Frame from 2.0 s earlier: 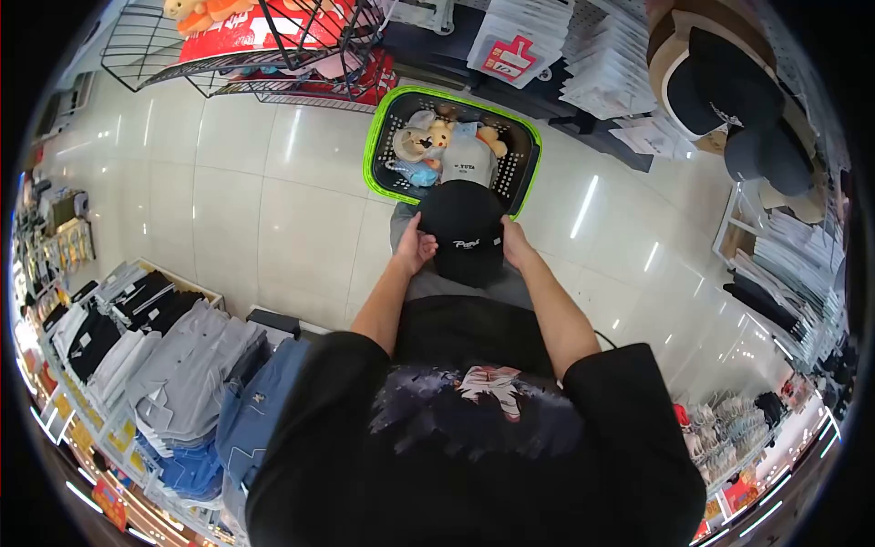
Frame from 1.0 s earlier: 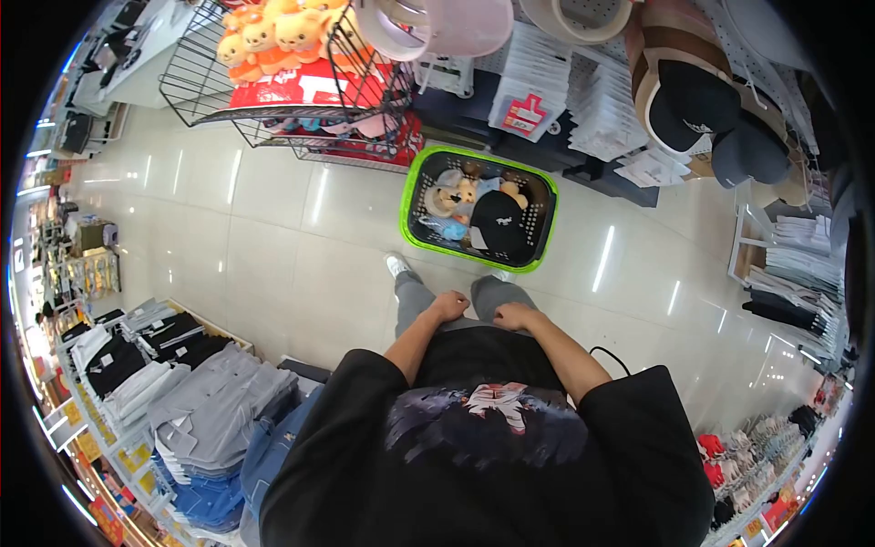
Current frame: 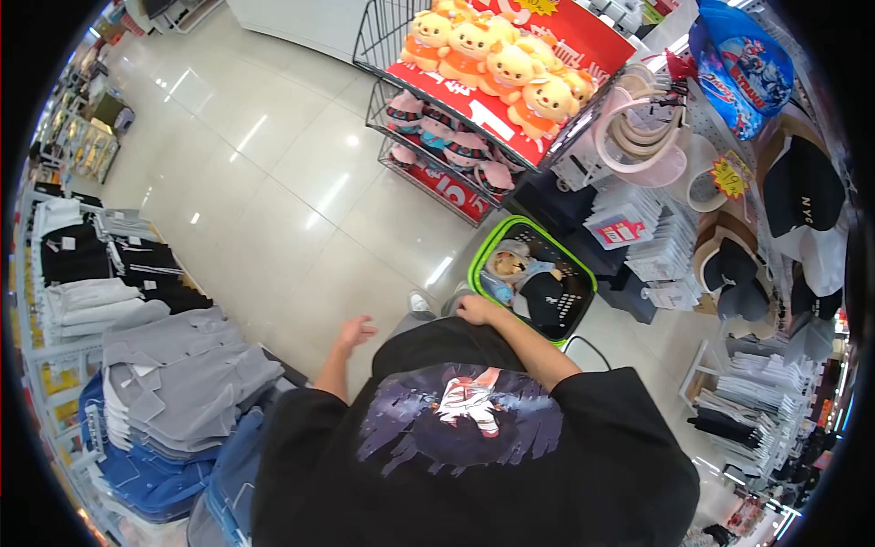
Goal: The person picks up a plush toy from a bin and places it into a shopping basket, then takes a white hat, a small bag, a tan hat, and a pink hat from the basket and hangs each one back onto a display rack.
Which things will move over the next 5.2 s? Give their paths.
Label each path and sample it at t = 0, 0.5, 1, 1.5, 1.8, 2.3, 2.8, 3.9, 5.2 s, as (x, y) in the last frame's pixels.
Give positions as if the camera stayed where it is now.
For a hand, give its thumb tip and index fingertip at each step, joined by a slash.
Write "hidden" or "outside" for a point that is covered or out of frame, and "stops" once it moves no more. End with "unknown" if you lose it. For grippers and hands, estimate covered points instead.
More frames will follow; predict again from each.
yellow plush toy in orange shirt: (544, 107) (544, 107) (544, 107) (544, 107) (544, 107) (546, 105) (537, 112) (442, 126) (539, 315)
left hand: (365, 316)/(372, 318) (339, 341)/(346, 341) (389, 229)/(390, 229) (436, 139)/(438, 136) (488, 95)/(493, 93) (518, 104)/(518, 104) (525, 111)/(524, 109) (427, 144)/(428, 132) (515, 305)/(512, 299)
right hand: (459, 313)/(459, 310) (436, 276)/(438, 275) (447, 196)/(448, 198) (455, 151)/(455, 156) (485, 103)/(477, 104) (542, 112)/(555, 113) (529, 133)/(537, 136) (458, 154)/(466, 165) (520, 338)/(515, 338)

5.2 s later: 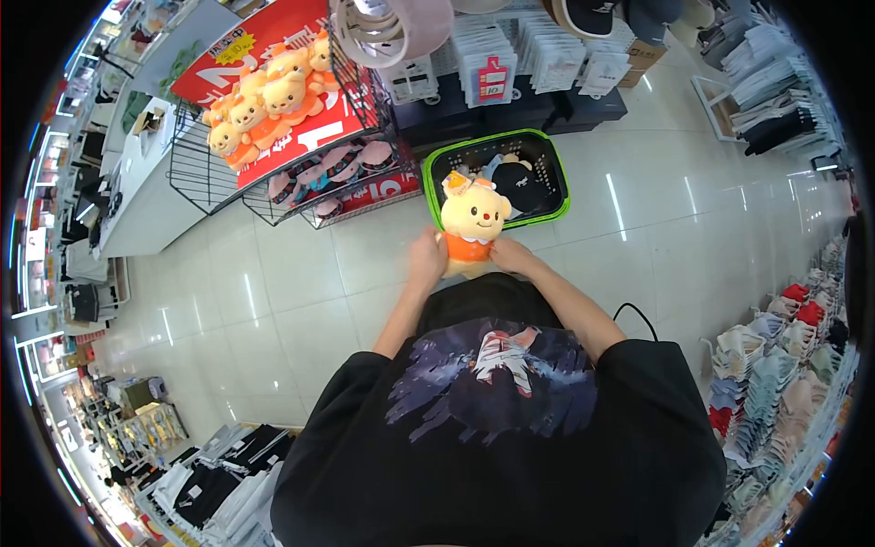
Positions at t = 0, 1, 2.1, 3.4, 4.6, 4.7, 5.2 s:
yellow plush toy in orange shirt: (472, 223) (468, 236) (525, 210) (503, 192) stops
left hand: (444, 238)/(439, 236) (466, 255)/(460, 255) (533, 207)/(513, 204) (586, 262)/(570, 245) (690, 209)/(684, 200) (674, 216)/(667, 211) (650, 182)/(644, 174)
right hand: (489, 251)/(489, 253) (497, 229)/(498, 228) (534, 194)/(539, 189) (582, 255)/(570, 247) (682, 204)/(671, 196) (678, 212)/(666, 205) (664, 175)/(651, 169)

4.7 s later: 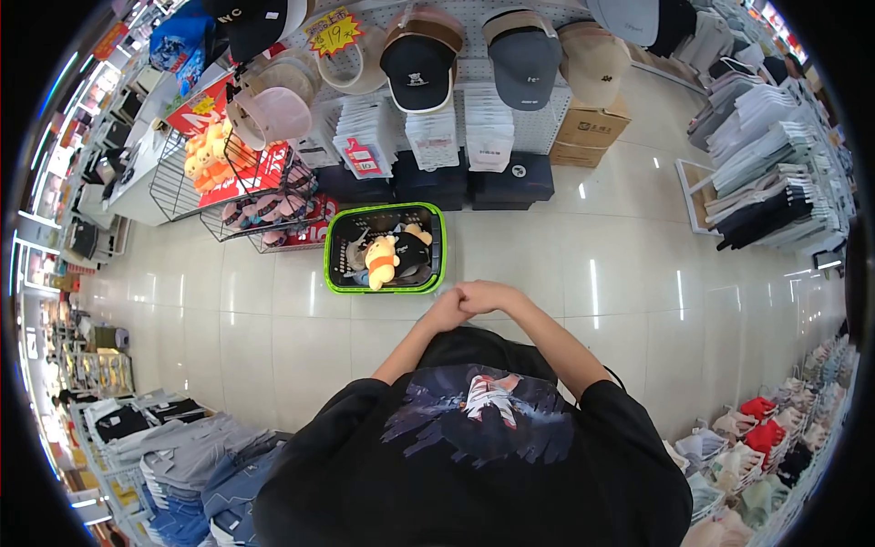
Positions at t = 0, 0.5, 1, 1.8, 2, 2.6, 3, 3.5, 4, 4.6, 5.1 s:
white mesh baseball cap: hidden outside outside outside outside outside outside (375, 141) (526, 149) (566, 171) (471, 223)
left hand: (472, 309)/(468, 302) (455, 269)/(455, 259) (441, 257)/(441, 253) (420, 125)/(421, 125) (384, 40)/(384, 36) outside outside (320, 14)/(329, 10) (464, 63)/(490, 58) (523, 145)/(546, 142) (440, 191)/(447, 174)
right hand: (459, 305)/(455, 295) (448, 262)/(449, 254) (432, 253)/(437, 253) (420, 113)/(421, 112) (415, 42)/(403, 23) outside outside outside (509, 22)/(496, 9) (585, 61)/(587, 50) (515, 119)/(508, 112)

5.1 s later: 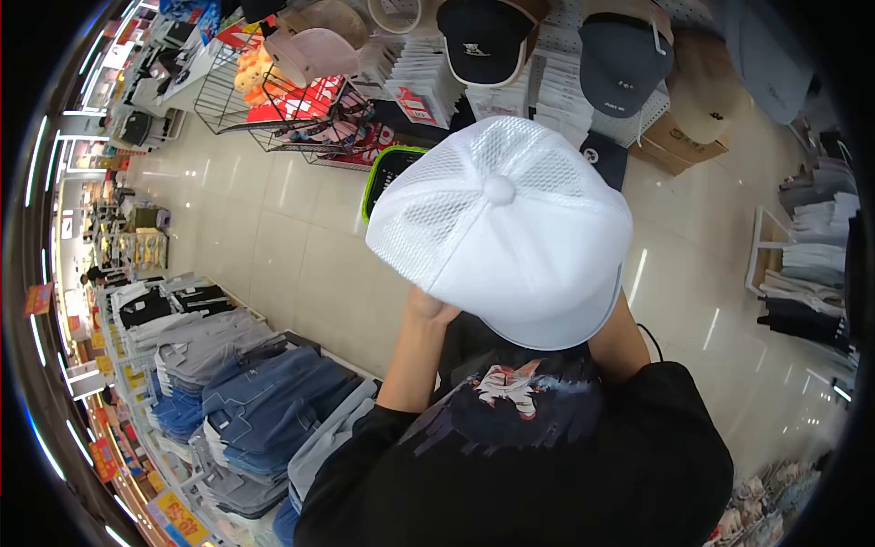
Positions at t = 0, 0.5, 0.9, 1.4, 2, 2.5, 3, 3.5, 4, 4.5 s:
white mesh baseball cap: (503, 226) (450, 206) (433, 214) (453, 240) (449, 219) (454, 193) stops
left hand: (429, 252)/(457, 213) (361, 200)/(380, 181) (369, 204)/(379, 198) (398, 238)/(405, 238) (407, 226)/(394, 207) (413, 280)/(419, 281) (405, 281)/(413, 281) (413, 304)/(417, 307) (393, 320)/(400, 318) (349, 281)/(355, 282)
right hand: (559, 175)/(559, 153) (471, 179)/(468, 175) (417, 208)/(417, 210) (436, 239)/(442, 244) (417, 223)/(441, 217) (422, 255)/(430, 256) (415, 292)/(419, 288) (434, 339)/(436, 335) (411, 341)/(415, 335) (392, 313)/(399, 307)

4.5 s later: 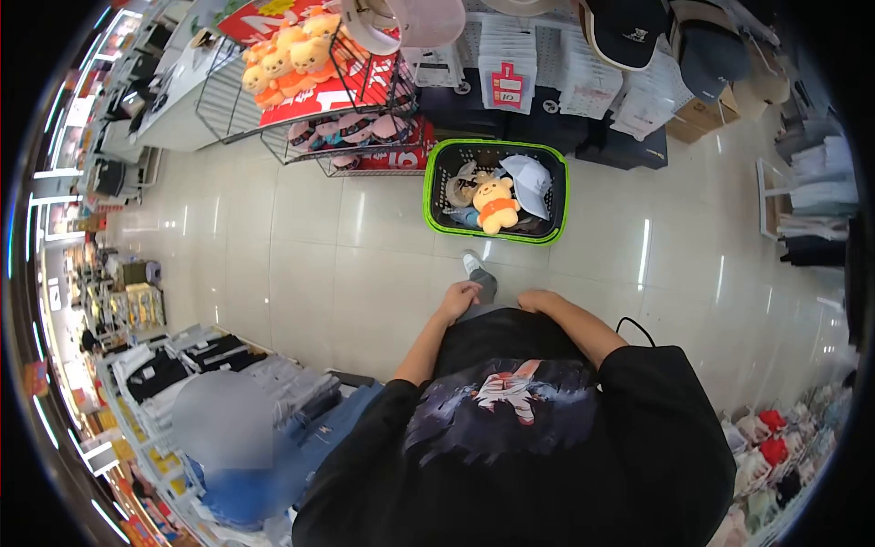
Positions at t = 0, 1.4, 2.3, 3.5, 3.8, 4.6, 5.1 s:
white mesh baseball cap: (528, 183) (528, 183) (528, 182) (528, 178) (530, 173) (640, 174) (759, 147)
left hand: (476, 290)/(481, 291) (519, 231)/(514, 221) (514, 244)/(510, 241) (510, 246)/(510, 245) (504, 243)/(503, 242) (521, 287)/(524, 286) (781, 227)/(774, 197)
right hand: (524, 318)/(525, 310) (546, 224)/(547, 212) (541, 213)/(541, 204) (541, 209)/(540, 198) (551, 201)/(550, 196) (676, 250)/(668, 243) (780, 303)/(781, 284)

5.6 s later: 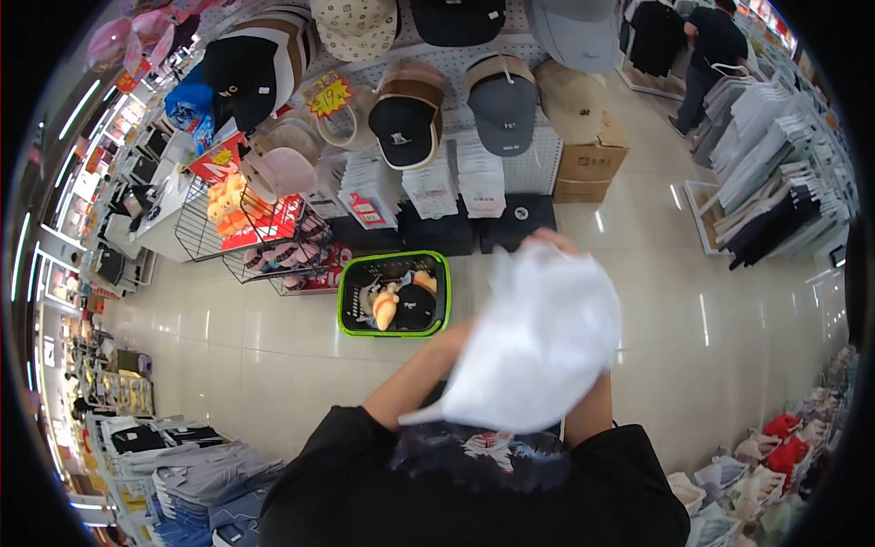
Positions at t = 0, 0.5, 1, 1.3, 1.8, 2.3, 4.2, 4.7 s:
white mesh baseball cap: (533, 339) (491, 296) (448, 193) (412, 77) (383, 20) (382, 25) (404, 50) hidden
left hand: (513, 335)/(528, 325) (468, 231)/(486, 249) (356, 104)/(355, 101) (291, 6)/(293, 6) outside (298, 9)/(313, 10) (368, 418)/(368, 424) (387, 362)/(389, 365)
right hand: (587, 247)/(545, 235) (495, 181)/(490, 170) (377, 104)/(380, 88) (311, 4)/outside outside outside (549, 444)/(555, 444) (473, 360)/(477, 366)

